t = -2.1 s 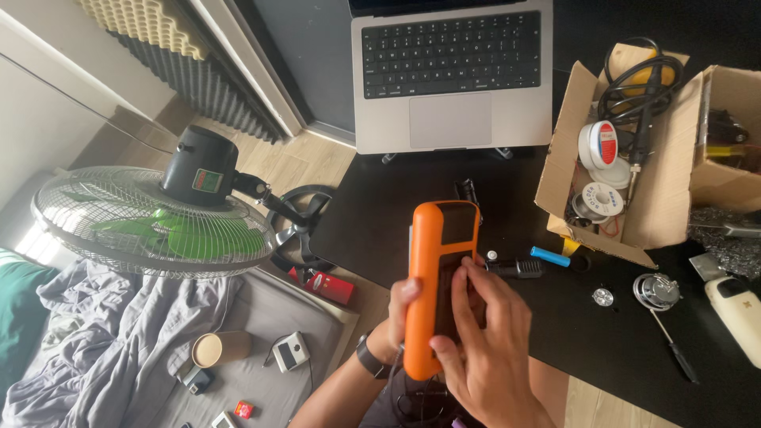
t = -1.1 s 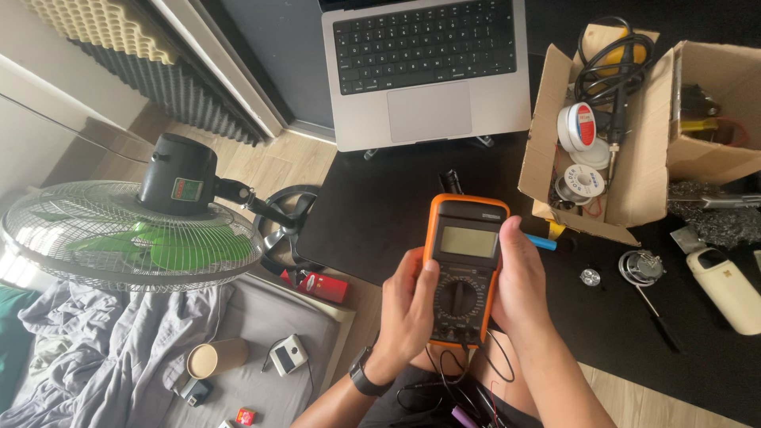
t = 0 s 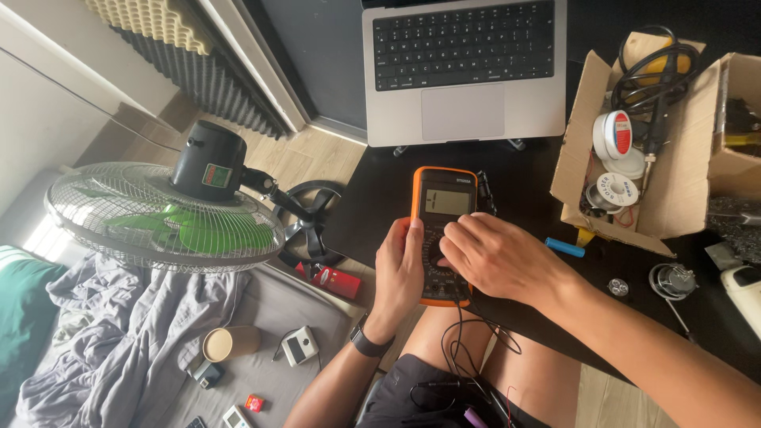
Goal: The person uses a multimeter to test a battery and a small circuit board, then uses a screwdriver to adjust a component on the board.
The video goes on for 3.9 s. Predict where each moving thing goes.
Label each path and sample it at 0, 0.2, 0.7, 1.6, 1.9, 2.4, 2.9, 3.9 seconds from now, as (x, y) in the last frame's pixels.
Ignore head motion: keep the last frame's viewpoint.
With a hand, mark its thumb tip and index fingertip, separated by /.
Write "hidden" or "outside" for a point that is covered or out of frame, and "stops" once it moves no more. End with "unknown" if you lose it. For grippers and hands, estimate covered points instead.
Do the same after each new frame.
left hand: (415, 221)/(423, 227) (414, 219)/(423, 224) (413, 224)/(418, 220) (423, 224)/(425, 229) (420, 225)/(427, 231) (418, 227)/(425, 231) (411, 214)/(411, 220) (421, 331)/(415, 333)
right hand: (443, 263)/(461, 246) (442, 263)/(463, 244) (436, 256)/(462, 251) (448, 254)/(474, 260) (446, 252)/(471, 263) (446, 250)/(470, 265) (531, 303)/(540, 313) (534, 390)/(539, 385)

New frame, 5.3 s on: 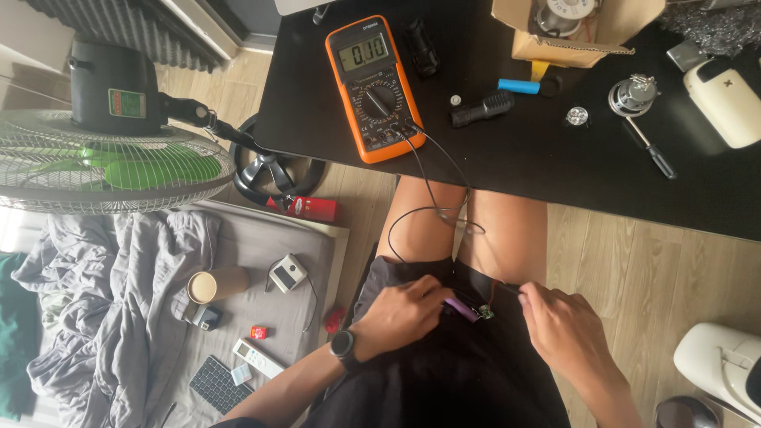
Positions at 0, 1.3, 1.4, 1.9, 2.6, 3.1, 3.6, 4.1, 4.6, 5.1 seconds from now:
purple battery with wired circuit board: (460, 308) (555, 74) (558, 63) (557, 74) (536, 99) (544, 115) (543, 120) (538, 103) (524, 118) (521, 121)
black multimeter probe: (511, 288) (627, 113) (628, 105) (624, 112) (608, 127) (621, 124) (620, 126) (617, 130) (606, 136) (604, 136)
black multimeter probe: hidden hidden hidden hidden hidden (508, 102) (499, 117) hidden hidden hidden
left hand: (437, 311)/(449, 293) (542, 123)/(542, 97) (537, 118)/(542, 88) (545, 112)/(542, 82) (533, 125)/(549, 71) (511, 117)/(511, 73) (501, 134)/(507, 98) (491, 155)/(504, 83) (482, 162)/(489, 111) (485, 163)/(494, 105)
right hand: (525, 297)/(530, 294) (605, 117)/(597, 108) (599, 107)/(594, 100) (584, 110)/(584, 107) (559, 132)/(559, 124) (576, 123)/(579, 114) (580, 127)/(580, 118) (567, 137)/(565, 135) (554, 142)/(551, 139) (554, 141)/(549, 138)

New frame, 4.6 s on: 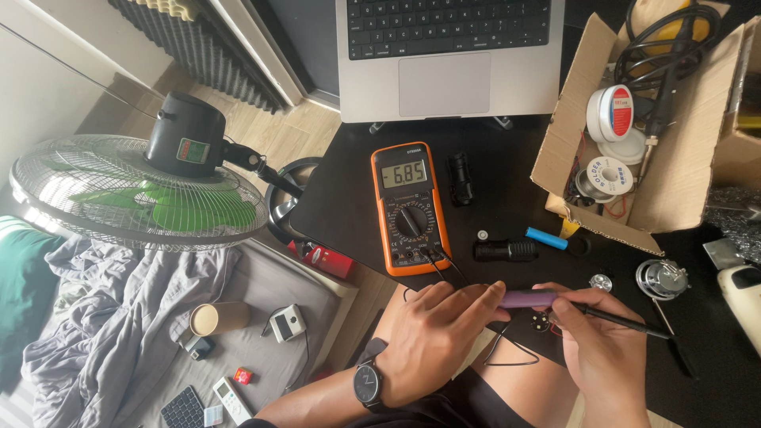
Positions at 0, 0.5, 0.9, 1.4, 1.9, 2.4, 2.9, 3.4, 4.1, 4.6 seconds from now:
purple battery with wired circuit board: (528, 298) (525, 299) (516, 299) (459, 305) (447, 304) (441, 305) (436, 307) (444, 310) (510, 264) (502, 269)
black multimeter probe: (614, 317) (611, 316) (608, 317) (637, 336) (605, 329) (623, 318) (641, 307) (636, 303) (722, 235) (597, 250)
left hand: (482, 320)/(497, 282) (484, 322)/(502, 278) (460, 322)/(485, 281) (438, 302)/(451, 289) (431, 304)/(451, 323) (425, 306)/(444, 329) (421, 305)/(439, 332) (423, 310)/(448, 312) (484, 269)/(518, 260) (480, 271)/(507, 267)
right hand: (562, 302)/(559, 298) (562, 301)/(558, 297) (559, 306)/(557, 295) (582, 306)/(566, 296) (554, 292)/(563, 271) (663, 296)/(585, 252) (637, 331)/(640, 317) (646, 321)/(648, 323) (736, 252)/(715, 226) (564, 258)/(549, 255)

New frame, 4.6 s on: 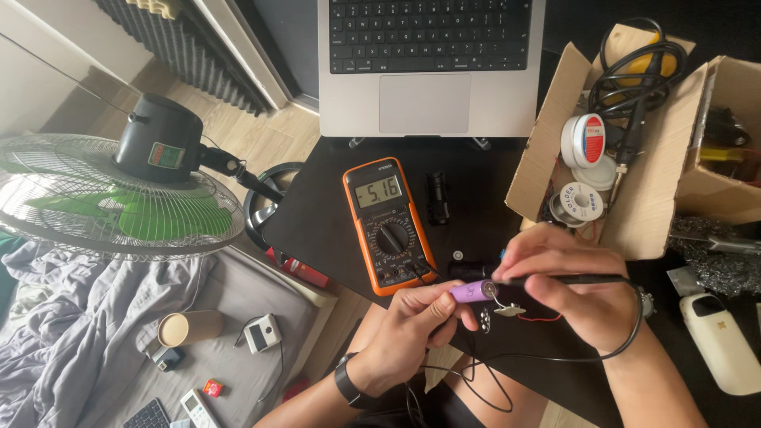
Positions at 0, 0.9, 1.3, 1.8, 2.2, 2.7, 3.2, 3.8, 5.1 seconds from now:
purple battery with wired circuit board: (472, 291) (471, 289) (471, 288) (470, 288) (472, 288) (455, 280) (501, 281) (473, 306) (457, 308)
black multimeter probe: (562, 279) (556, 282) (555, 280) (555, 277) (556, 278) (579, 278) (540, 290) (539, 315) (531, 326)
left hand: (450, 292)/(478, 289) (448, 290)/(475, 286) (446, 289)/(474, 288) (446, 287)/(474, 288) (447, 288)/(474, 288) (439, 289)/(455, 323) (422, 294)/(449, 285) (435, 315)/(432, 269) (439, 309)/(437, 275)
right hand: (531, 286)/(517, 281) (517, 282)/(509, 285) (518, 282)/(510, 286) (518, 281)/(512, 285) (520, 282)/(514, 285) (574, 256)/(519, 229) (498, 295)/(484, 282) (466, 308)/(487, 295) (458, 318)/(475, 303)

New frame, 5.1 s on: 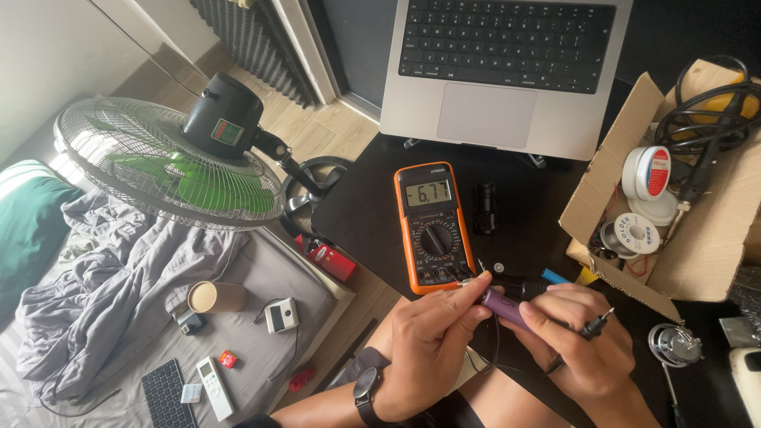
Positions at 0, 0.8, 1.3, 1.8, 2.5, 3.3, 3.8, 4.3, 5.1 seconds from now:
purple battery with wired circuit board: (505, 308) (509, 312) (503, 317) (479, 290) (477, 296) stops
black multimeter probe: (583, 335) (587, 340) (571, 341) (568, 330) (552, 348) (550, 351) (550, 351) (544, 349) (542, 330)
left hand: (486, 306)/(489, 273) (491, 311)/(496, 279) (479, 296)/(488, 274) (452, 264)/(472, 259) (451, 270)/(475, 272) (451, 272)/(475, 276) (452, 271)/(474, 278) (451, 272)/(475, 279) (447, 275)/(467, 268)
right hand: (503, 319)/(527, 304) (499, 313)/(525, 308) (490, 316)/(510, 305) (550, 320)/(557, 292) (512, 334)/(522, 320) (510, 332)/(518, 320) (514, 339)/(524, 323) (508, 338)/(516, 320) (485, 338)/(512, 289)

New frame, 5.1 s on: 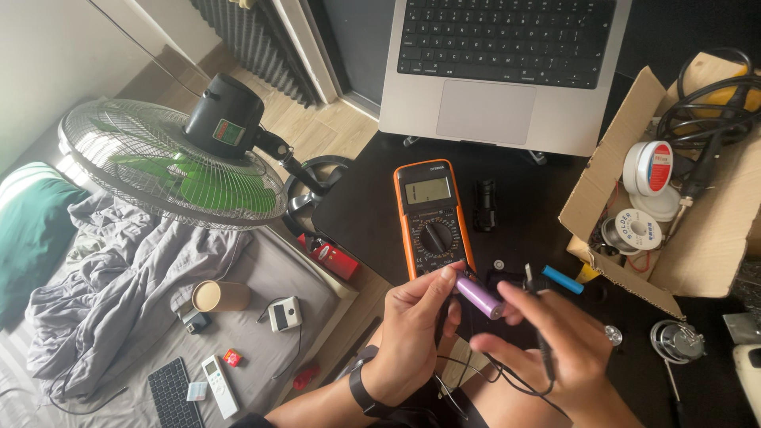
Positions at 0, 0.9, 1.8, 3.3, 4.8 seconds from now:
purple battery with wired circuit board: (478, 296) (528, 281) (514, 287) (462, 304) (465, 304)
black multimeter probe: (540, 327) (582, 292) (566, 300) (549, 325) (551, 326)
left hand: (446, 273)/(466, 266) (477, 308)/(481, 276) (470, 319)/(482, 272) (448, 311)/(450, 290) (451, 312)/(454, 301)
right hand: (483, 336)/(510, 286) (565, 271)/(546, 257) (539, 281)/(531, 267) (511, 308)/(496, 297) (511, 309)/(497, 298)

